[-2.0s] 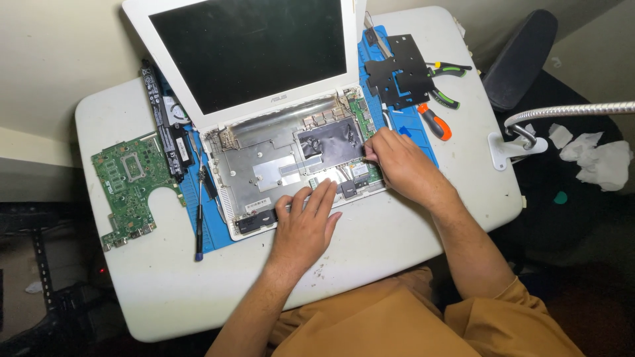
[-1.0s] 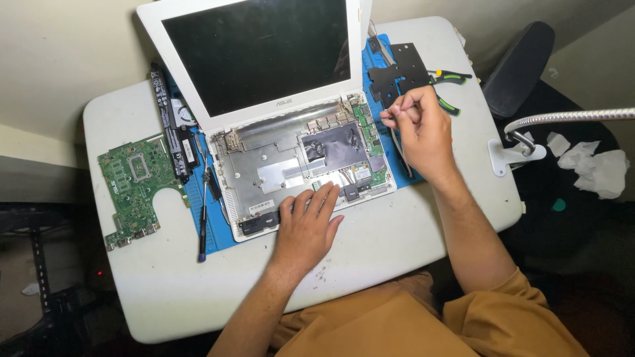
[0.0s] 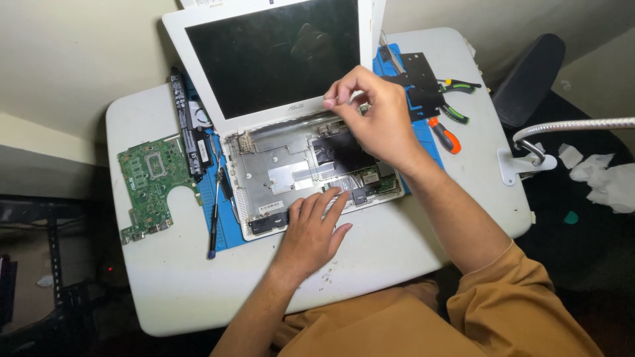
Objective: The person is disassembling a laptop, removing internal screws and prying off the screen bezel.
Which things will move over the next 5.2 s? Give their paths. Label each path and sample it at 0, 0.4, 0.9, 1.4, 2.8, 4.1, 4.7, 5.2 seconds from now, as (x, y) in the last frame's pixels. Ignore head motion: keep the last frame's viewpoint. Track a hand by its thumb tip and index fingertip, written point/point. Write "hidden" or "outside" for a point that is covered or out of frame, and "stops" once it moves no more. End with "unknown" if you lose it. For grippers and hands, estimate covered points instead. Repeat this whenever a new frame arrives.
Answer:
blue-capped precision screwdriver: (215, 212) (215, 212) (211, 205) (211, 201) (380, 141) (414, 139) (426, 136) hidden
left hand: (348, 225)/(346, 195) (225, 208)/(211, 204) (214, 211)/(208, 209) (211, 209)/(211, 205) (377, 132)/(371, 130) (422, 144)/(423, 142) (433, 149)/(440, 121) (437, 157)/(449, 122)
right hand: (328, 99)/(343, 103) (279, 198)/(273, 181) (236, 239)/(227, 198) (228, 242)/(224, 192) (388, 163)/(381, 161) (386, 165)/(400, 160) (406, 150)/(407, 138) (403, 147)/(413, 137)

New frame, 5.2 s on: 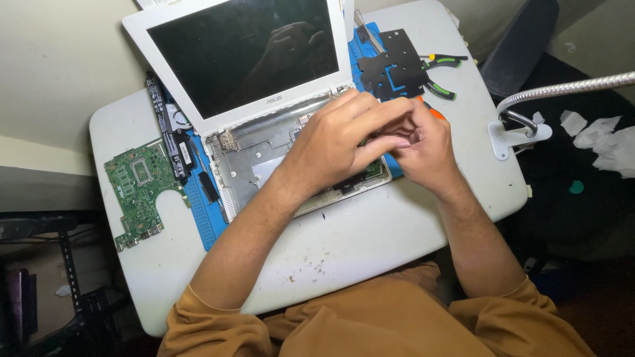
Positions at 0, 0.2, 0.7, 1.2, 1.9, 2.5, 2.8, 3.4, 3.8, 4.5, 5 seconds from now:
blue-capped precision screwdriver: hidden hidden hidden hidden hidden (267, 147) (258, 148) (227, 142) (225, 142) (219, 146) (219, 145)
small wireless card with white label: hidden hidden hidden hidden hidden hidden hidden hidden (353, 164) (393, 117) (372, 53)
left hand: (404, 141)/(412, 103) (356, 138)/(412, 114) (372, 139)/(410, 127) (368, 143)/(413, 132) (358, 136)/(360, 107) (247, 138)/(222, 119) (238, 142)/(214, 122) (197, 141)/(176, 129) (193, 139)/(172, 129) (180, 141)/(166, 130) (182, 140)/(167, 130)
right hand: (378, 132)/(387, 121) (384, 138)/(386, 112) (385, 140)/(385, 105) (390, 141)/(387, 108) (406, 124)/(401, 103) (348, 157)/(349, 152) (332, 152)/(326, 144) (345, 138)/(344, 130) (349, 168)/(350, 157) (394, 116)/(394, 105) (378, 51)/(380, 46)

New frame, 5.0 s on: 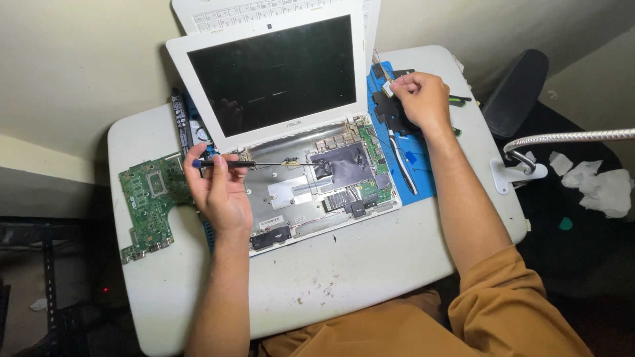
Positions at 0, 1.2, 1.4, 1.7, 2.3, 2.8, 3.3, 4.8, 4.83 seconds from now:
white laptop screen assembly: (275, 75) (275, 75) (275, 75) (275, 75) (275, 75) (275, 75) (282, 76) (185, 63) (176, 64)
blue-capped precision screwdriver: (246, 164) (166, 276) (185, 269) (186, 263) (199, 242) stops
left hand: (213, 158)/(198, 147) (198, 279)/(196, 267) (215, 272)/(212, 259) (213, 266)/(211, 255) (224, 236)/(219, 231) (200, 87)/(170, 84) (200, 67)/(207, 78) (28, 106)/(5, 103) (19, 118)/outside
right hand: (395, 89)/(396, 84) (335, 171)/(337, 165) (336, 171)/(339, 165) (336, 172)/(339, 165) (349, 161)/(350, 147) (334, 166)/(336, 148) (329, 174)/(324, 161) (329, 165)/(327, 154) (328, 163)/(326, 151)

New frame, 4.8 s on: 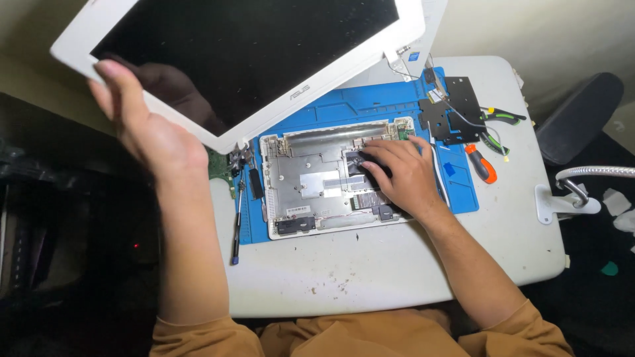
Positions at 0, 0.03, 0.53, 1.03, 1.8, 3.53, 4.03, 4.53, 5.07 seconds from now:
white laptop screen assembly: (248, 45) (239, 44) (217, 138) (273, 204) (337, 218) (350, 179) (350, 171) stops
laptop bottom chassis: (342, 178) (342, 178) (341, 186) (346, 135) (355, 42) (349, 56) stops
left hand: (110, 67)/(89, 63) (101, 77)/(83, 69) (100, 202)/(78, 192) (174, 228)/(160, 211) (254, 207)/(253, 192) (273, 165)/(267, 157) (275, 157)/(267, 150) (284, 163)/(266, 146) (284, 172)/(276, 153)
right hand: (364, 162)/(364, 151) (363, 160)/(364, 148) (349, 131)/(352, 140) (360, 90)/(360, 91) outside unknown

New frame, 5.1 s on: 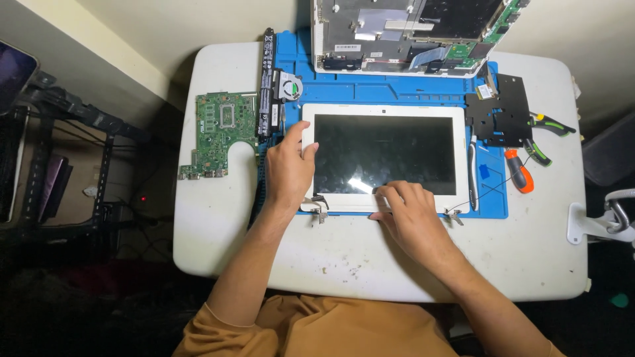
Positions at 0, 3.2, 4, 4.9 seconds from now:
flat metal pry tool: hidden (344, 136) (365, 133) (360, 141)
left hand: (313, 146)/(307, 125) (340, 114)/(344, 113) (369, 116)/(372, 113) (366, 138)/(361, 119)
right hand: (375, 215)/(378, 196) (382, 226)/(398, 205) (376, 208)/(385, 195) (376, 207)/(386, 192)

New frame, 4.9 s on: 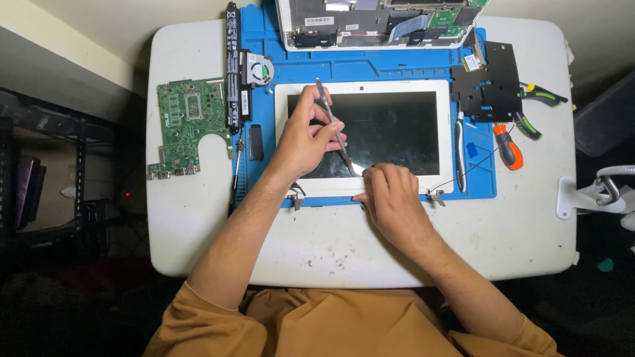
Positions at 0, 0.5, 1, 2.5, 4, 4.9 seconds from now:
flat metal pry tool: (334, 127) (335, 129) (333, 128) (342, 133) (323, 115) (350, 112)
left hand: (340, 123)/(334, 102) (337, 121)/(326, 103) (342, 140)/(342, 141) (349, 130)/(357, 117) (334, 119)/(340, 106) (369, 112)/(377, 100)
right hand: (357, 196)/(367, 179) (357, 196)/(370, 176) (369, 127)/(375, 106) (358, 92)/(357, 83) (382, 87)/(374, 73) (416, 91)/(416, 85)

